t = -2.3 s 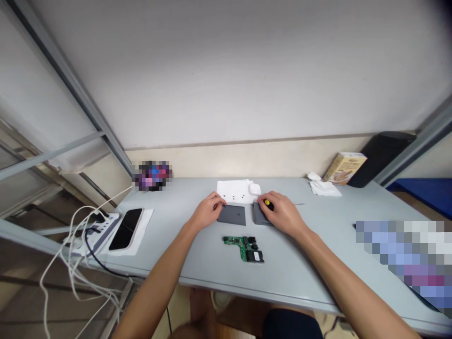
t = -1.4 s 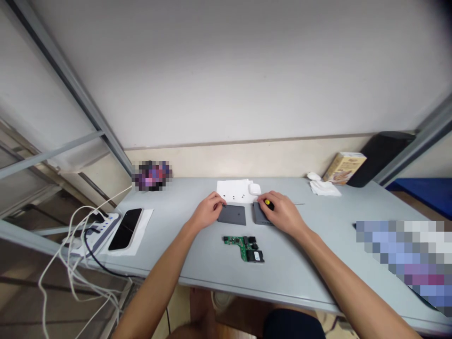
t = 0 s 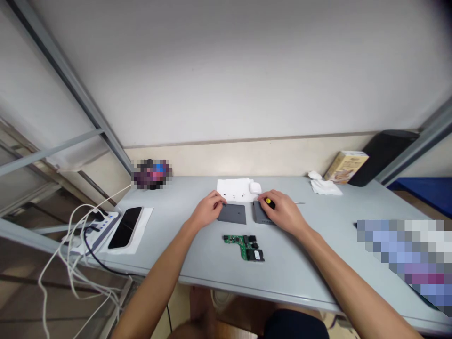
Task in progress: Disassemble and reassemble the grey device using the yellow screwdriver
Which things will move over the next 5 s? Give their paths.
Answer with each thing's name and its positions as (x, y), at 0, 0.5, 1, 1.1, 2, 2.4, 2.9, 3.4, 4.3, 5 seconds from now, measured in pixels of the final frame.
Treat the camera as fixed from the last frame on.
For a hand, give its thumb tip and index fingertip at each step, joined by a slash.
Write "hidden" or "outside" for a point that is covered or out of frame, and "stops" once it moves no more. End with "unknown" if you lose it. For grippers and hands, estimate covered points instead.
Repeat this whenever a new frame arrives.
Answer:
yellow and black screwdriver: (271, 203) (271, 204) (271, 204) (271, 204) (272, 203) (269, 224) (269, 244) (248, 216) (254, 205) (263, 189)
green circuit board: (245, 247) (245, 247) (245, 247) (245, 247) (245, 247) (245, 247) (248, 234) (235, 211) stops
left hand: (219, 203)/(227, 206) (219, 202)/(226, 205) (221, 203)/(227, 205) (221, 203)/(226, 205) (222, 203)/(227, 205) (223, 202)/(228, 205) (220, 200)/(226, 202) (214, 202)/(219, 207) (214, 203)/(220, 207) (245, 221)/(246, 205)
right hand: (262, 200)/(259, 202) (262, 201)/(258, 202) (262, 201)/(258, 202) (262, 201)/(258, 202) (264, 200)/(259, 200) (258, 219)/(251, 221) (252, 246)/(247, 234) (238, 221)/(234, 213) (245, 208)/(236, 200) (261, 180)/(260, 188)

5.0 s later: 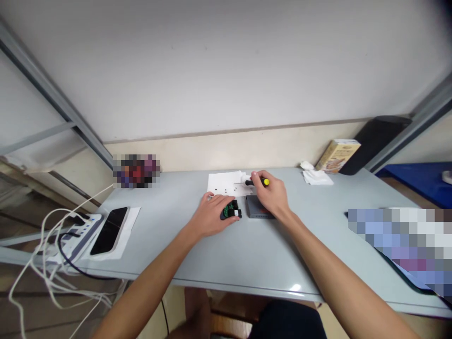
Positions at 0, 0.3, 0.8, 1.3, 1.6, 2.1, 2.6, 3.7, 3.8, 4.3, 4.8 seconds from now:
tiny black screw: (235, 187) (235, 187) (235, 186) (222, 190) (221, 192) (221, 195) (222, 195) hidden hidden hidden hidden
left hand: (237, 217)/(237, 200) (234, 218)/(235, 202) (236, 219)/(235, 203) (222, 197)/(221, 191) (220, 194)/(221, 197) (219, 195)/(221, 197) (220, 195)/(221, 198) (235, 220)/(236, 201) stops
right hand: (252, 173)/(252, 182) (254, 174)/(253, 184) (256, 174)/(254, 184) (258, 172)/(253, 184) (256, 174)/(252, 186) (254, 175)/(251, 186) (255, 175)/(253, 187) (242, 182)/(245, 185) (242, 182)/(245, 185) (240, 183)/(243, 186) (238, 184)/(242, 187)

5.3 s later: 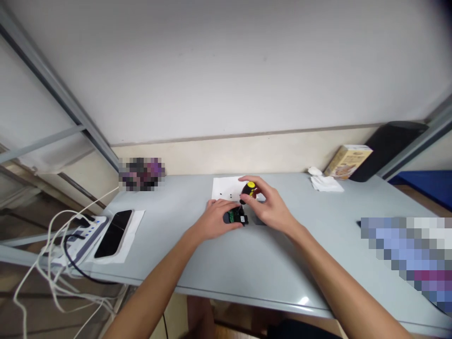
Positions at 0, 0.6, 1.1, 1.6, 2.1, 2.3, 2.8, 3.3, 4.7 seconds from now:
yellow and black screwdriver: (248, 191) (250, 192) (257, 189) (255, 199) (257, 197) (260, 193) (259, 200) (255, 195) (261, 188)
left hand: (242, 226)/(241, 207) (241, 226)/(235, 218) stops
right hand: (242, 195)/(239, 186) (260, 177)/(248, 187) (266, 173)/(252, 178) (260, 177)/(264, 188) (258, 181)/(264, 188) (271, 171)/(257, 179) (260, 178)/(264, 190) (256, 179)/(254, 189) (268, 174)/(263, 186)

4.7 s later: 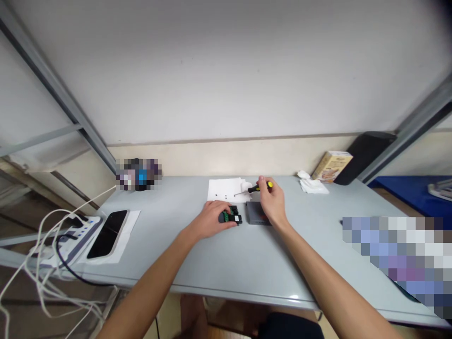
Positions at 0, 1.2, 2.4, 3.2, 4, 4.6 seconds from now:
tiny black screw: (235, 196) (225, 198) (223, 200) stops
left hand: (235, 225)/(228, 217) (222, 202)/(225, 204) stops

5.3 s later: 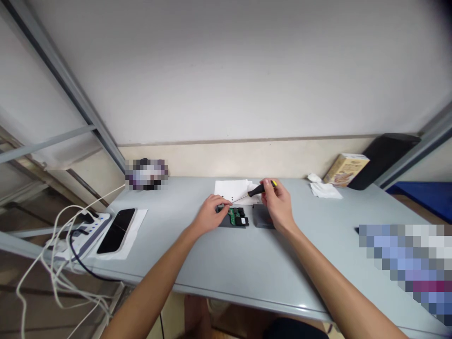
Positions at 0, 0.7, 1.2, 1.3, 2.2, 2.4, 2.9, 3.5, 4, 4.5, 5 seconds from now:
yellow and black screwdriver: (256, 190) (255, 191) (248, 195) (247, 195) (231, 190) (223, 188) (228, 190) (232, 188) (232, 189) (233, 193) (231, 193)
left hand: (229, 205)/(233, 208) (222, 200)/(228, 200) (216, 204)/(223, 206) (216, 204)/(223, 207) (218, 207)/(224, 210) stops
right hand: (264, 179)/(261, 185) (262, 181)/(258, 187) (254, 185)/(250, 189) (252, 186)/(249, 189) (229, 186)/(223, 180) (224, 183)/(216, 178) (224, 186)/(231, 183) (224, 183)/(230, 184) (237, 176)/(227, 177) (234, 177)/(233, 183) (232, 179)/(233, 184)

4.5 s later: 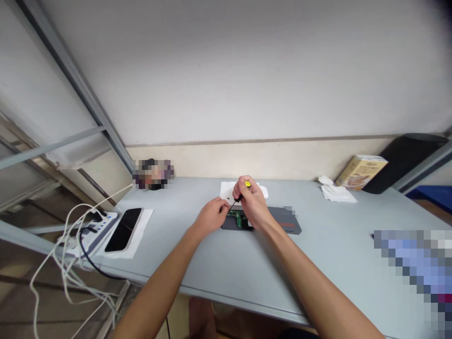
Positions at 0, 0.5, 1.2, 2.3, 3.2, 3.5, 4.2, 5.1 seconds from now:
right hand: (241, 178)/(240, 185) (239, 180)/(240, 185) (241, 180)/(242, 183) (249, 173)/(238, 176) (240, 180)/(239, 182) (241, 179)/(245, 185) (250, 173)/(244, 183) (239, 183)/(242, 186)

